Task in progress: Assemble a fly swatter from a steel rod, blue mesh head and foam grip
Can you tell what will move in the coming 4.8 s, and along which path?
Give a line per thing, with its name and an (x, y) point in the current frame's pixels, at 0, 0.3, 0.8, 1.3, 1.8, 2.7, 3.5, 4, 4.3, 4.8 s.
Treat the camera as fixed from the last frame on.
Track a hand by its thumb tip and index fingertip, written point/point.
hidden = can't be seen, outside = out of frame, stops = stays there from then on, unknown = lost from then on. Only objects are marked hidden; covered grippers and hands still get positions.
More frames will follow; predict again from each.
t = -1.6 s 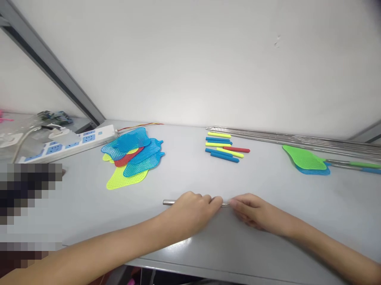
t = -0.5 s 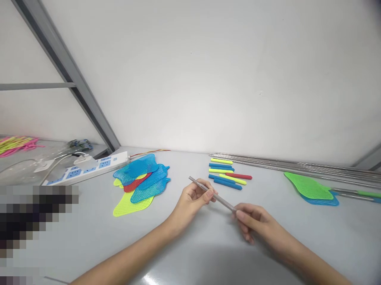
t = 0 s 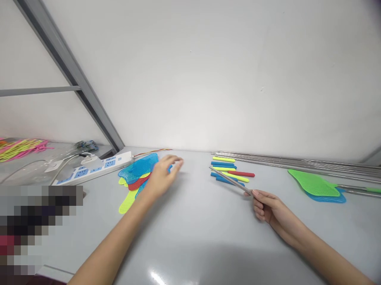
steel rod: (233, 182) (233, 185) (232, 186) (231, 187) (229, 190) (232, 191) (230, 191) (231, 196) stops
blue mesh swatter head: (138, 168) (143, 165) (146, 163) (149, 149) (185, 167) (191, 168) (184, 167) (180, 174) (178, 183) (177, 183)
left hand: (183, 163)/(184, 163) (160, 168)/(145, 157) (153, 164)/(150, 158) (149, 150)/(162, 152) (178, 163)/(195, 169) (186, 169)/(199, 170) (199, 178)/(203, 171) (203, 182)/(209, 182) (205, 183)/(212, 184) (189, 176)/(204, 176)
right hand: (253, 191)/(249, 198) (253, 192)/(253, 203) (254, 193)/(249, 200) (253, 194)/(246, 200) (252, 196)/(244, 202) (254, 194)/(248, 200) (251, 195)/(243, 202) (250, 200)/(243, 211) stops

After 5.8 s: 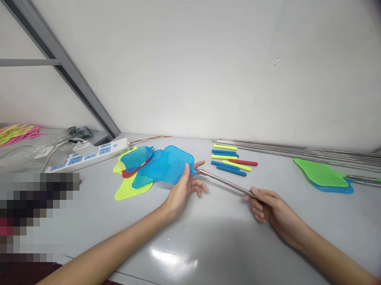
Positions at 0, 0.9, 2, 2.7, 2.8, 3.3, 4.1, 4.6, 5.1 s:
steel rod: (229, 184) (230, 186) (231, 188) (230, 192) (230, 193) (233, 195) (251, 191) (255, 201) (257, 202)
blue mesh swatter head: (173, 165) (173, 164) (172, 161) (166, 160) (167, 161) (169, 166) (195, 184) (201, 193) (201, 193)
left hand: (191, 164)/(204, 162) (186, 164)/(207, 165) (201, 172)/(216, 172) (198, 171)/(213, 172) (199, 172)/(215, 174) (203, 180)/(215, 173) (202, 177)/(205, 173) (209, 187)/(209, 184) (210, 187)/(209, 184)
right hand: (252, 188)/(247, 201) (252, 188)/(246, 203) (254, 187)/(259, 203) (250, 193)/(244, 206) (250, 194)/(246, 209) (250, 194)/(248, 210) (271, 191)/(267, 204) (270, 198)/(271, 212) (273, 200)/(274, 215)

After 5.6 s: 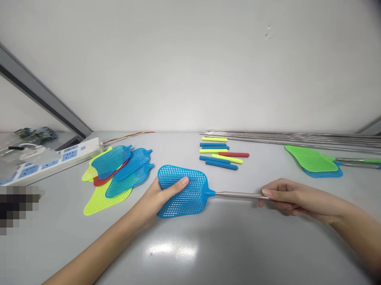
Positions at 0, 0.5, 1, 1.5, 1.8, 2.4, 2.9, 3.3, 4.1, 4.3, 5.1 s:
steel rod: (247, 196) (248, 194) (245, 193) (240, 198) (233, 200) (239, 228) (240, 227) (240, 228) (233, 223) (229, 219) (217, 187)
blue mesh swatter head: (183, 192) (185, 192) (182, 189) (180, 198) (166, 244) (162, 248) (162, 241) (159, 236) (152, 230) (148, 226) (143, 212)
blue foam grip: (221, 165) (221, 165) (221, 165) (221, 165) (221, 165) (221, 165) (215, 168) (205, 175) (220, 166) (232, 167) (258, 165)
left hand: (191, 180)/(191, 179) (189, 177)/(192, 178) (183, 174)/(179, 162) (204, 211)/(207, 195) (202, 217)/(206, 220) (211, 241)/(217, 235) (215, 239)/(226, 234) (213, 240)/(225, 234) (205, 232)/(219, 230) (202, 228)/(213, 225) (196, 199)/(204, 192)
right hand: (264, 192)/(261, 207) (261, 188)/(257, 204) (259, 182)/(248, 185) (258, 180)/(245, 186) (258, 176)/(245, 182) (250, 181)/(238, 186) (249, 180)/(234, 175) (240, 187)/(224, 176) (245, 172)/(233, 168) (255, 164)/(247, 166) (267, 157)/(266, 159)

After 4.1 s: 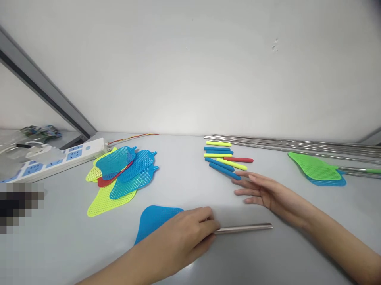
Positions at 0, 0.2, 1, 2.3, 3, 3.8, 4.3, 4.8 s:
steel rod: (239, 229) (235, 224) (223, 191) (226, 187) (227, 218) (226, 220) (225, 229) (221, 238)
blue mesh swatter head: (158, 234) (154, 229) (151, 215) (135, 214) (147, 228) (147, 229) (145, 236) (143, 238)
blue foam grip: (225, 171) (237, 172) (263, 171) (254, 182) (251, 215) (251, 219) (250, 228) (244, 237)
left hand: (212, 238)/(225, 236) (208, 233)/(219, 231) (203, 203)/(211, 197) (197, 198)/(202, 194) (214, 225)/(218, 224) (210, 224)/(208, 231) (205, 236)/(208, 243) (206, 246)/(210, 249)
right hand: (251, 177)/(239, 173) (260, 170)/(252, 171) (272, 163)/(271, 166) (263, 178)/(252, 179) (249, 217)/(245, 226) (250, 224)/(241, 224) (246, 229)/(242, 239) (239, 233)/(238, 245)

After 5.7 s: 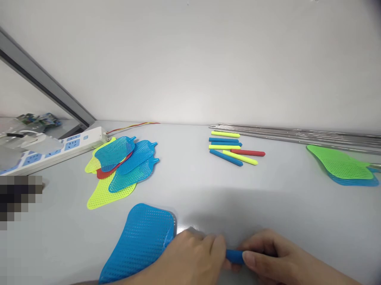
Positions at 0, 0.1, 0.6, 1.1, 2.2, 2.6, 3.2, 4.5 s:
steel rod: (227, 240) (227, 240) (227, 240) (232, 250) (249, 215) (246, 214) (245, 213) (270, 180)
blue mesh swatter head: (142, 243) (142, 244) (149, 234) (150, 239) (173, 210) (175, 214) (175, 215) (210, 198)
blue foam grip: (251, 258) (251, 260) (255, 243) (260, 255) (284, 218) (280, 216) (280, 214) (291, 167)
left hand: (226, 263)/(215, 265) (225, 263)/(216, 265) (222, 251)/(209, 255) (217, 254)/(216, 258) (178, 168)/(171, 150) (187, 172)/(185, 174) (188, 174)/(185, 177) (186, 170)/(191, 169)

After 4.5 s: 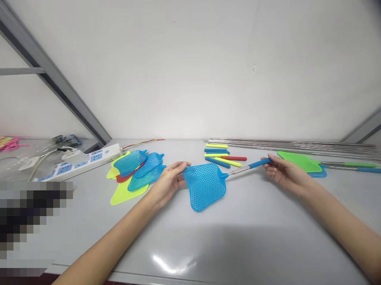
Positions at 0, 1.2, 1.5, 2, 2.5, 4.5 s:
steel rod: (243, 169) (244, 171) (247, 172) (249, 171) (263, 164) (346, 164)
blue mesh swatter head: (205, 186) (210, 188) (213, 190) (216, 190) (230, 182) (307, 161)
blue foam grip: (260, 163) (260, 164) (263, 164) (265, 163) (280, 156) (368, 165)
left hand: (189, 164)/(192, 165) (195, 171)/(196, 169) (197, 173)/(199, 170) (198, 174)/(202, 169) (200, 176)/(204, 174) (204, 180)/(207, 186)
right hand: (268, 157)/(268, 159) (266, 161)/(264, 160) (267, 161)/(265, 158) (270, 159)/(267, 158) (286, 152)/(286, 151) outside

